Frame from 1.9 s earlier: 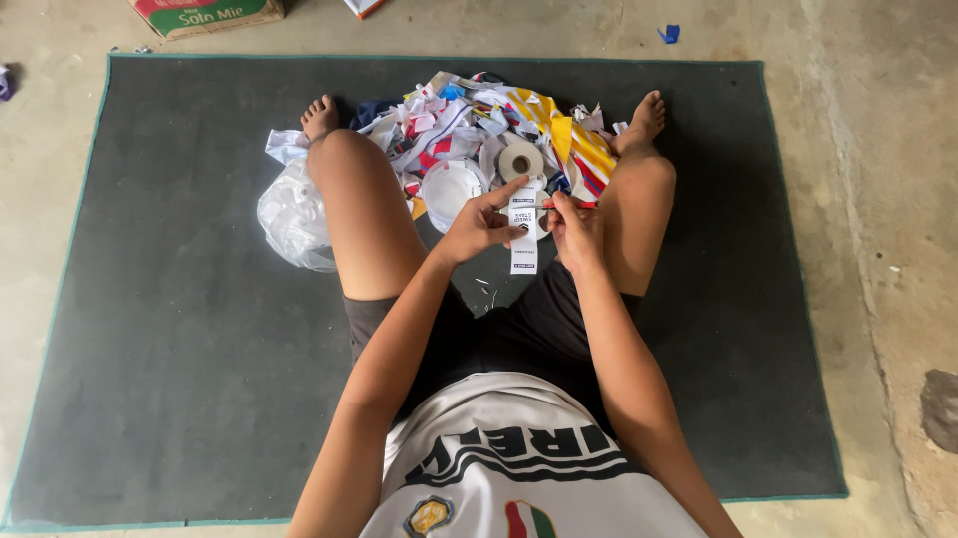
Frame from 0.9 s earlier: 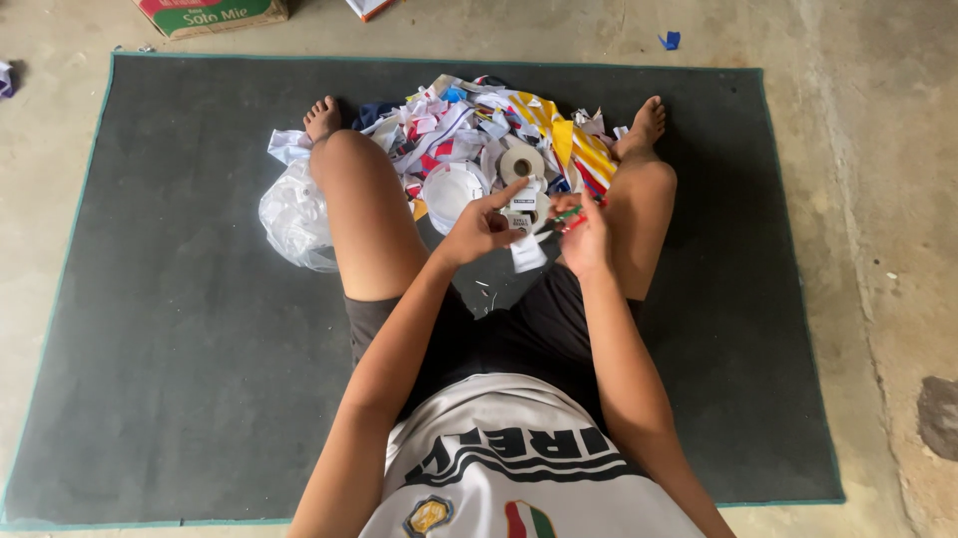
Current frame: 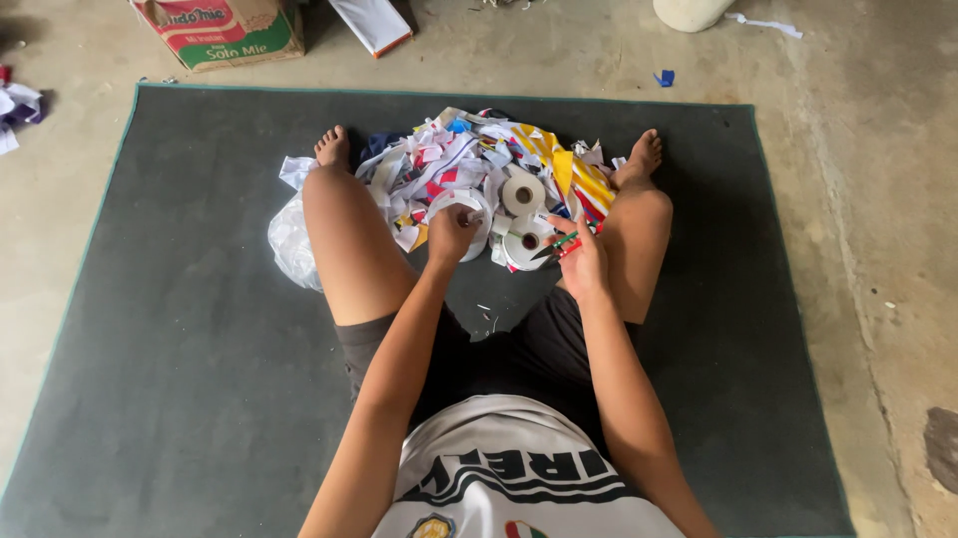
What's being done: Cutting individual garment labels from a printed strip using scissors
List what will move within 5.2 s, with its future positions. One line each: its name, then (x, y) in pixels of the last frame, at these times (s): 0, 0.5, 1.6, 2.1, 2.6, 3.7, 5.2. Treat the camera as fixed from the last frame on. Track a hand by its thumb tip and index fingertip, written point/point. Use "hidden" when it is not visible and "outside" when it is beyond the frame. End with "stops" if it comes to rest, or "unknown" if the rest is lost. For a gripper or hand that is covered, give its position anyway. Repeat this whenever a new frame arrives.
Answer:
red and green thread snips: (566, 244) (563, 247) (543, 265) (537, 279) (527, 296) (533, 271) (531, 230)
long white printed label strip: (516, 247) (516, 247) (511, 233) (500, 237) (474, 243) (494, 241) (499, 242)
left hand: (479, 223)/(476, 215) (470, 208)/(472, 204) (506, 231)/(505, 201) (462, 216)/(471, 183) (427, 197)/(422, 170) (493, 225)/(488, 202) (510, 229)/(511, 234)
right hand: (583, 213)/(552, 213) (587, 213)/(554, 215) (540, 233)/(517, 247) (527, 249)/(510, 275) (506, 278)/(503, 301) (524, 246)/(506, 265) (551, 225)/(547, 220)

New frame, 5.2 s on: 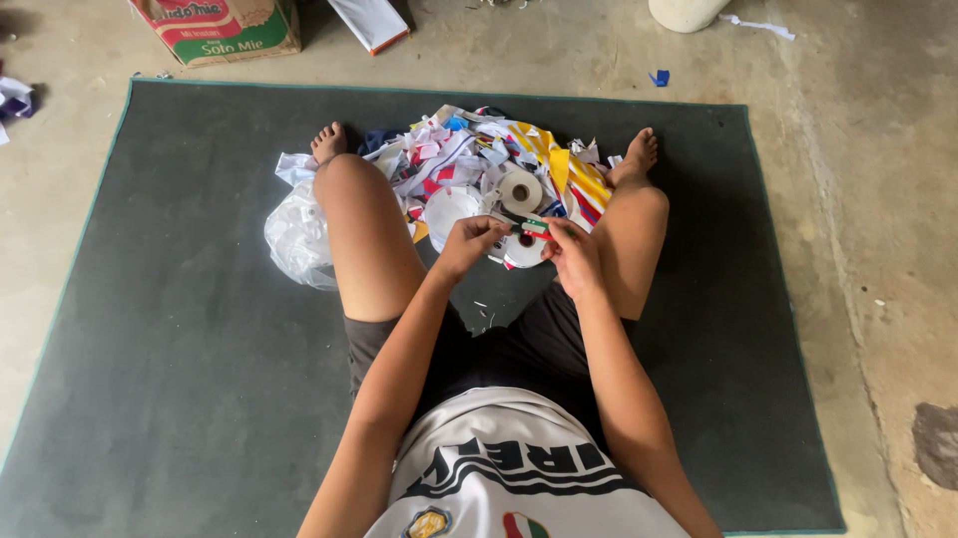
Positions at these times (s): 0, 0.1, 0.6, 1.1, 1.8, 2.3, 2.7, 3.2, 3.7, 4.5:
left hand: (509, 226)/(511, 231) (509, 226)/(509, 232) (507, 233)/(509, 237) (501, 223)/(503, 209) (507, 234)/(505, 195) (508, 228)/(506, 193) (506, 232)/(505, 196) (505, 233)/(506, 201) (511, 239)/(514, 203) (513, 239)/(517, 201)
right hand: (550, 222)/(546, 218) (547, 225)/(544, 220) (510, 252)/(524, 227) (539, 220)/(542, 221) (552, 209)/(546, 239) (551, 198)/(554, 226) (538, 197)/(542, 222) (536, 199)/(538, 226) stops

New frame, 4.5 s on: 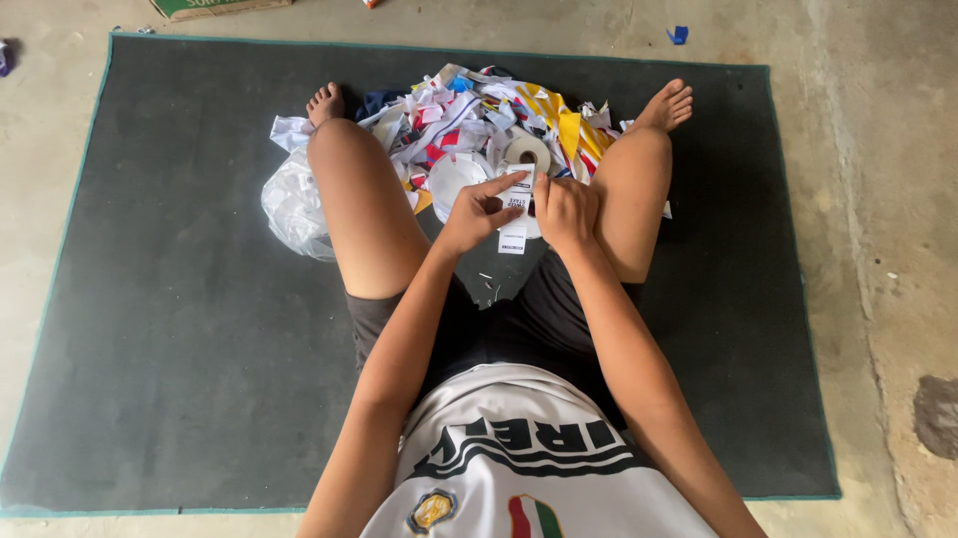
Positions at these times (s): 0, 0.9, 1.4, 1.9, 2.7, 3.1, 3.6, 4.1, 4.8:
red and green thread snips: (527, 190) (526, 191) (528, 193) (527, 193) (527, 197) (557, 187) (568, 191) (592, 205) (627, 213)
long white printed label strip: (515, 206) (513, 205) (515, 206) (516, 202) (517, 192) (515, 179) (526, 184) (505, 202) (505, 202)
single white garment label: hidden hidden hidden hidden (514, 232) (512, 231) (504, 230) (467, 179) hidden
left hand: (521, 212)/(526, 172) (520, 213)/(523, 173) (519, 213)/(522, 172) (520, 215)/(521, 172) (521, 216)/(522, 171) (515, 215)/(517, 172) (510, 212)/(507, 172) (474, 178)/(474, 169) (454, 166)/(453, 162)
right hand: (541, 174)/(545, 203) (540, 174)/(545, 203) (539, 174)/(545, 201) (540, 174)/(544, 201) (538, 175)/(543, 202) (574, 158)/(543, 182) (580, 159)/(540, 169) (615, 163)/(571, 171) (649, 181)/(606, 187)

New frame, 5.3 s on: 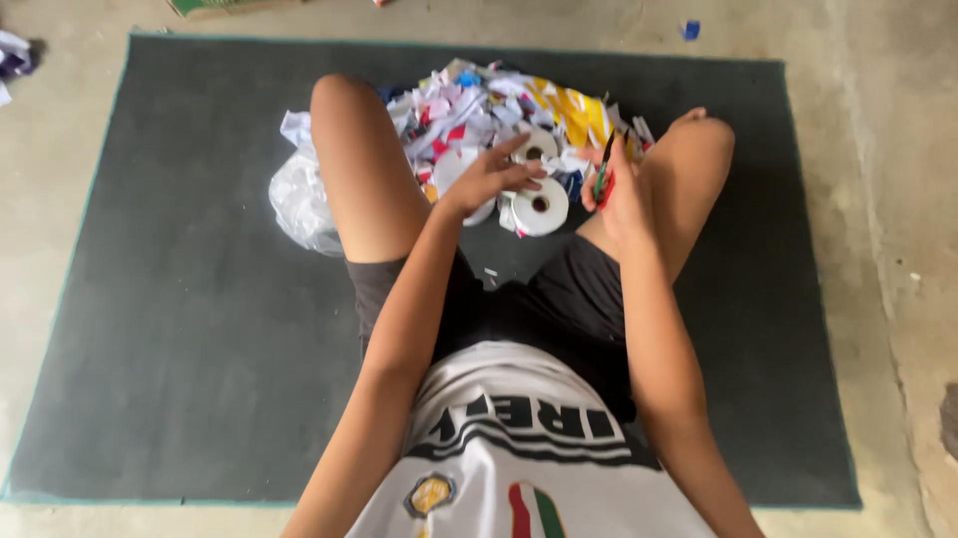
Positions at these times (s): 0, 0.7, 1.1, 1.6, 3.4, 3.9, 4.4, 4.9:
red and green thread snips: (603, 173) (557, 217) (562, 220) (558, 230) (662, 87) hidden hidden hidden
long white printed label strip: (509, 191) (513, 180) (511, 188) (505, 219) (536, 127) (562, 193) (518, 197) (562, 211)
left hand: (540, 166)/(530, 134) (502, 162)/(492, 119) (492, 155)/(467, 118) (470, 147)/(456, 139) outside/(470, 1) (526, 135)/(530, 169) (521, 114)/(529, 117) (591, 125)/(613, 117)
right hand: (621, 132)/(579, 143) (544, 200)/(540, 222) (544, 211)/(536, 223) (537, 236)/(534, 248) (650, 78)/(634, 88) (558, 135)/(542, 130) (621, 155)/(675, 112) (580, 148)/(578, 174)

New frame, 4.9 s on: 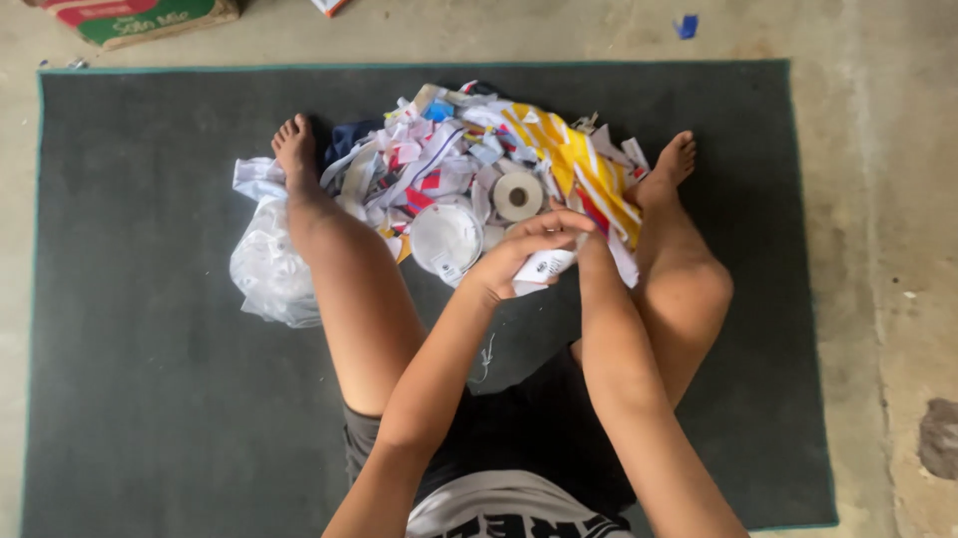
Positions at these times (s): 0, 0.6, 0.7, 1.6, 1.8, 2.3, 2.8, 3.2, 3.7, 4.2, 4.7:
red and green thread snips: hidden (589, 171) (591, 167) (711, 124) (731, 120) (596, 312) (843, 484) (669, 215) (748, 127) (645, 153) (558, 290)
long white printed label strip: (542, 267) (548, 241) (532, 231) (629, 287) (630, 285) (566, 254) (654, 293) (594, 270) (617, 242) (519, 203) (521, 265)
left hand: (566, 238)/(591, 223) (526, 243)/(516, 232) (530, 230)/(517, 213) (607, 424)/(610, 414) (605, 420)/(620, 414) (580, 158)/(545, 189) (515, 142)/(507, 166) (562, 163)/(560, 198) (566, 357)/(565, 352) (511, 261)/(529, 270) (491, 223)/(509, 234)
right hand: (558, 192)/(558, 214) (553, 168)/(563, 188) (550, 166)/(562, 184) (656, 115)/(634, 108) (699, 113)/(656, 118) (544, 327)/(547, 321) (777, 518)/(723, 492) (611, 220)/(599, 207) (679, 121)/(674, 116) (612, 147)/(617, 175) (518, 292)/(545, 302)

